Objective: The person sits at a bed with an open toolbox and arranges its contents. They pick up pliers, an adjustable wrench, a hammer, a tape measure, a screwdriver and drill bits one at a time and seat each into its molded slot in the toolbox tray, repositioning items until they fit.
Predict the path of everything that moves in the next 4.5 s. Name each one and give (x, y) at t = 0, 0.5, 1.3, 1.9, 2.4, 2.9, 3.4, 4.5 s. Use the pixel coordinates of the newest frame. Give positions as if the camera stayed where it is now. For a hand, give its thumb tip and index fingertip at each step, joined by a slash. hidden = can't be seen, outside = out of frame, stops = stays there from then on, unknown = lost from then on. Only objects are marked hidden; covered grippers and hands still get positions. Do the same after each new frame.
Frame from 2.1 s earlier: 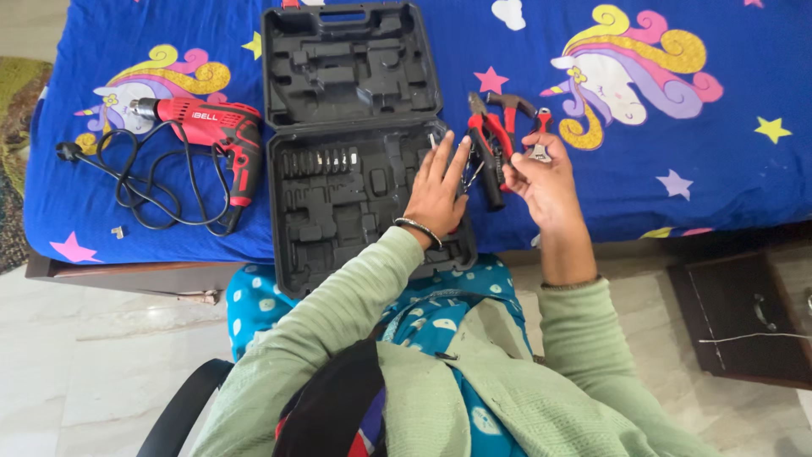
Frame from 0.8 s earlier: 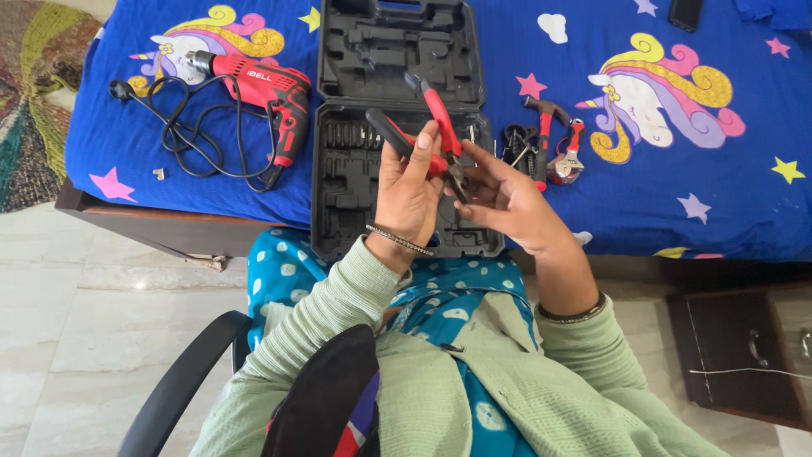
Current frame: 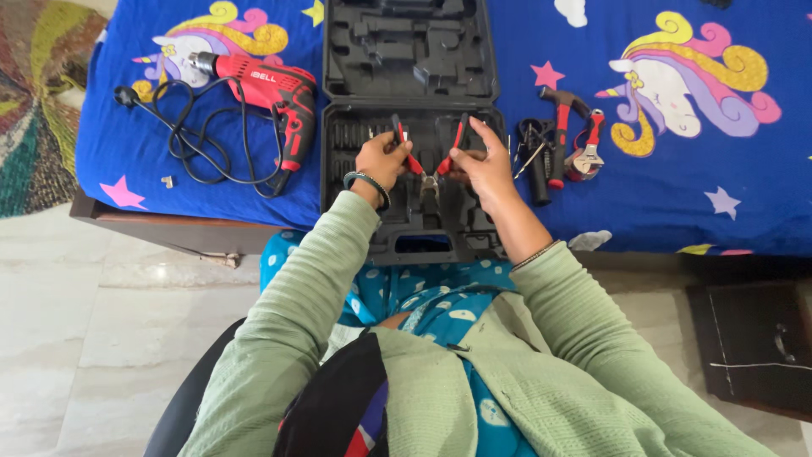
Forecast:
red and black pliers: (429, 163) (428, 168) (426, 184) (425, 182) (433, 178) (433, 175) (426, 178) (427, 185)
left hand: (411, 143)/(408, 139) (411, 152)/(405, 154) (419, 159)/(408, 151) (419, 163)/(409, 146) (436, 224)/(423, 149) (431, 224)/(423, 148) (430, 225)/(419, 154) (421, 212)/(415, 166)
right hand: (454, 153)/(469, 122) (448, 158)/(462, 124) (434, 167)/(440, 136) (434, 166)/(437, 144) (439, 203)/(435, 148) (436, 211)/(436, 146) (433, 213)/(434, 148) (436, 219)/(434, 160)

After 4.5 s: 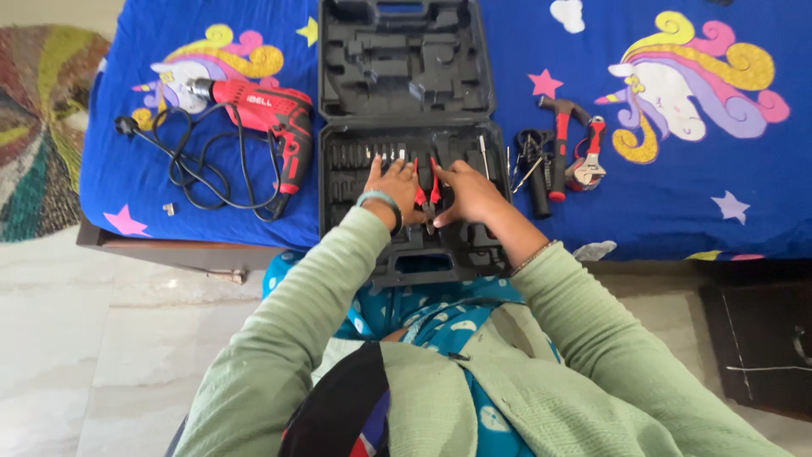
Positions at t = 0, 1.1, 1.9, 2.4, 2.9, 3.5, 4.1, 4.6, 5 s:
red and black claw hammer: (561, 142) (561, 142) (561, 142) (559, 135) (585, 121) (451, 190) (415, 244) (414, 231) (429, 227)
left hand: (423, 221)/(416, 173) (432, 224)/(421, 192) (507, 254)/(518, 210) (519, 242)/(542, 190) (526, 224)/(529, 177) (370, 147)/(385, 125) (324, 183)/(352, 149) (296, 166)/(334, 128) (356, 185)/(357, 161)
right hand: (438, 227)/(434, 167) (433, 225)/(432, 185) (515, 221)/(517, 198) (537, 184)/(543, 173) (613, 141)/(607, 146) (546, 245)/(529, 216) (451, 264)/(419, 264) (433, 276)/(424, 251) (453, 277)/(440, 240)

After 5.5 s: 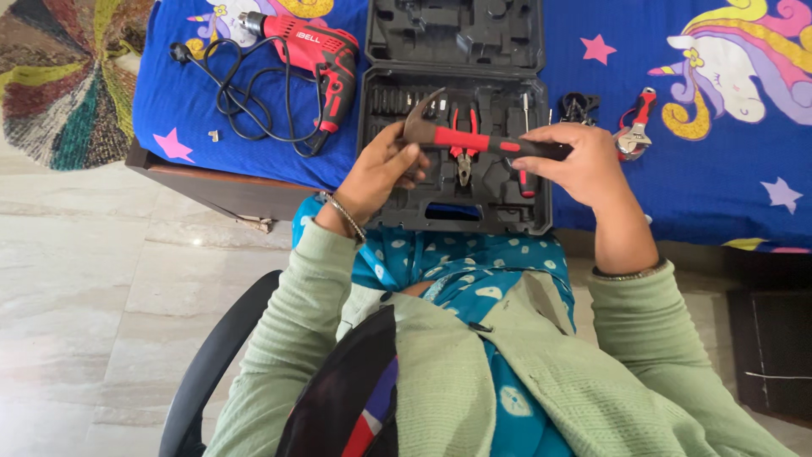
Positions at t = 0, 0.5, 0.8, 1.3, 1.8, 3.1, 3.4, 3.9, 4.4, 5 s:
red and black claw hammer: (482, 143) (442, 173) (435, 179) (436, 183) (439, 183) (599, 105) (599, 105) (597, 115) stops
left hand: (412, 149)/(420, 132) (382, 182)/(376, 160) (378, 188)/(378, 171) (379, 190)/(369, 177) (382, 187)/(373, 165) (600, 230)/(594, 187) (590, 238)/(595, 196) (580, 235)/(577, 196) (577, 234)/(580, 194) (580, 242)/(585, 196)
right hand: (519, 166)/(527, 139) (477, 188)/(473, 164) (470, 193)/(467, 172) (473, 190)/(465, 176) (475, 192)/(468, 177) (584, 131)/(592, 125) (582, 139)/(607, 123) (554, 166)/(615, 140) (551, 159)/(590, 136) (602, 137)/(622, 122)

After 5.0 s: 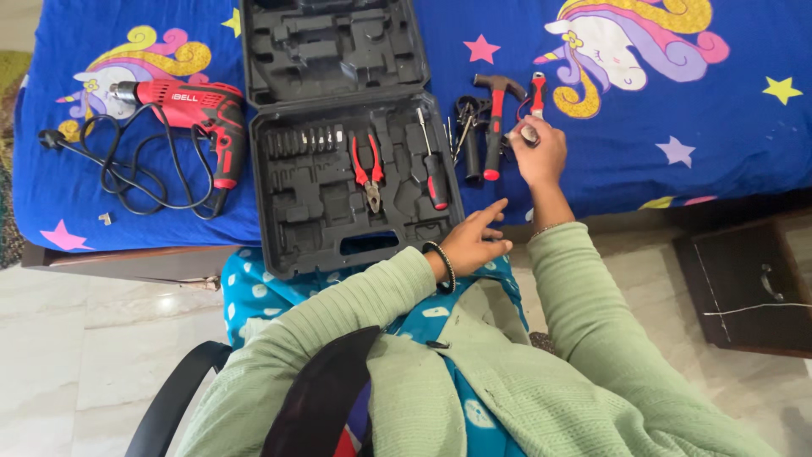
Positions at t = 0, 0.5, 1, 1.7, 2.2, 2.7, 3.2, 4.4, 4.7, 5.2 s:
red-handled adjustable wrench: (537, 105) (549, 104) (452, 134) (372, 150) (365, 144) (420, 153) (408, 155) (401, 155) stops
left hand: (507, 247)/(504, 201) (496, 229)/(492, 192) (387, 141)/(415, 130) (387, 157)/(411, 146) (380, 156)/(380, 127) (426, 205)/(432, 171) (421, 213)/(411, 183) (410, 212)/(404, 193) (411, 215)/(406, 196) (410, 213)/(405, 182)
right hand: (513, 136)/(527, 117) (562, 128)/(569, 122) (517, 168)/(509, 160) (417, 221)/(425, 183) (415, 217)/(423, 205) (438, 196)/(437, 196) (430, 190)/(431, 191) (426, 190)/(418, 174) (418, 211)/(410, 180) (418, 210)/(410, 168)

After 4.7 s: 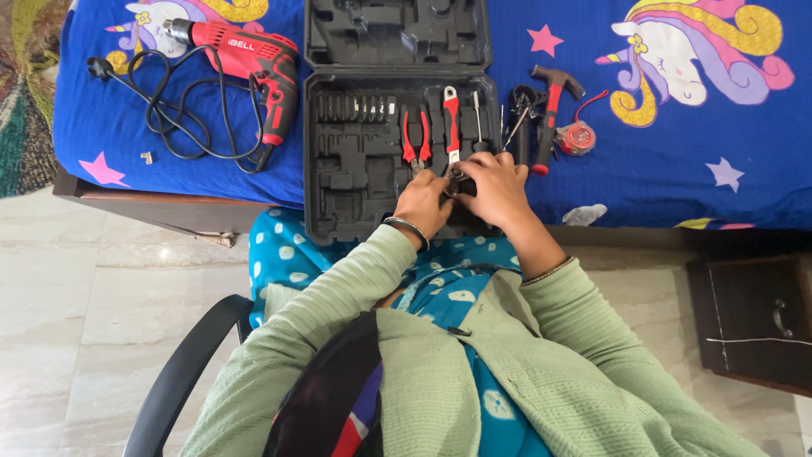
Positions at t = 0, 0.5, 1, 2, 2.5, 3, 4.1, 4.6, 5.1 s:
red-handled adjustable wrench: (453, 137) (454, 137) (452, 149) (451, 156) (452, 152) (455, 123) (455, 137) stops
red tape measure: (575, 138) (575, 138) (575, 138) (575, 138) (575, 138) (575, 138) (578, 139) (580, 145) (516, 189)
left hand: (451, 202)/(449, 182) (451, 201)/(450, 169) (453, 144)/(467, 113) (448, 154)/(461, 116) (450, 159)/(460, 116) (453, 160)/(453, 135) (502, 205)/(524, 168) (518, 211)/(535, 164) (518, 210)/(513, 147)
right hand: (458, 200)/(456, 168) (458, 199)/(458, 156) (457, 200)/(459, 168) (450, 203)/(453, 174) (452, 207)/(457, 177) (453, 214)/(457, 190) (559, 161)/(586, 131) (565, 151)/(589, 128) (522, 225)/(530, 163)

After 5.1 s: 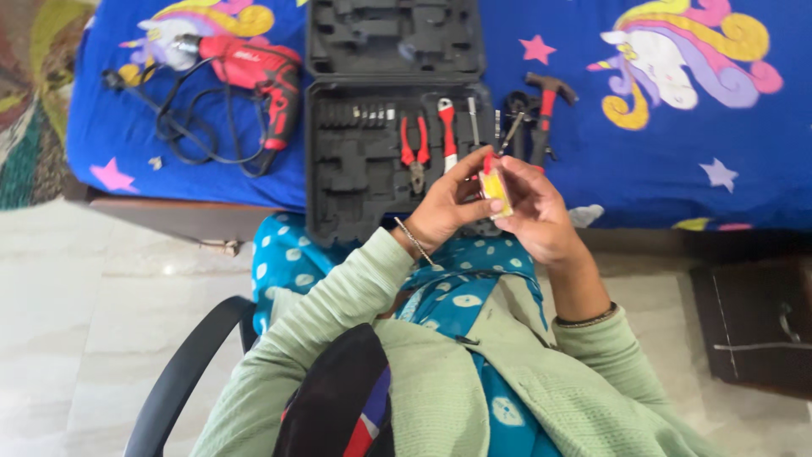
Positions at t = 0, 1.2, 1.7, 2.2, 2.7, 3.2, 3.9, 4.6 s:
red tape measure: (495, 190) (480, 143) (342, 163) (333, 202) (318, 198) (314, 205) stops
left hand: (495, 208)/(490, 151) (340, 156)/(352, 141) (338, 163)/(336, 136) (320, 207)/(324, 182) (308, 219)/(305, 185) (318, 228)/(310, 197) (322, 229)/(309, 190) (326, 221)/(311, 199)
right hand: (501, 223)/(505, 163) (486, 164)/(497, 121) (363, 201)/(347, 136) (340, 230)/(340, 184) (346, 218)/(318, 179) (345, 210)/(313, 174) (342, 210)/(335, 180) (338, 218)/(324, 197)

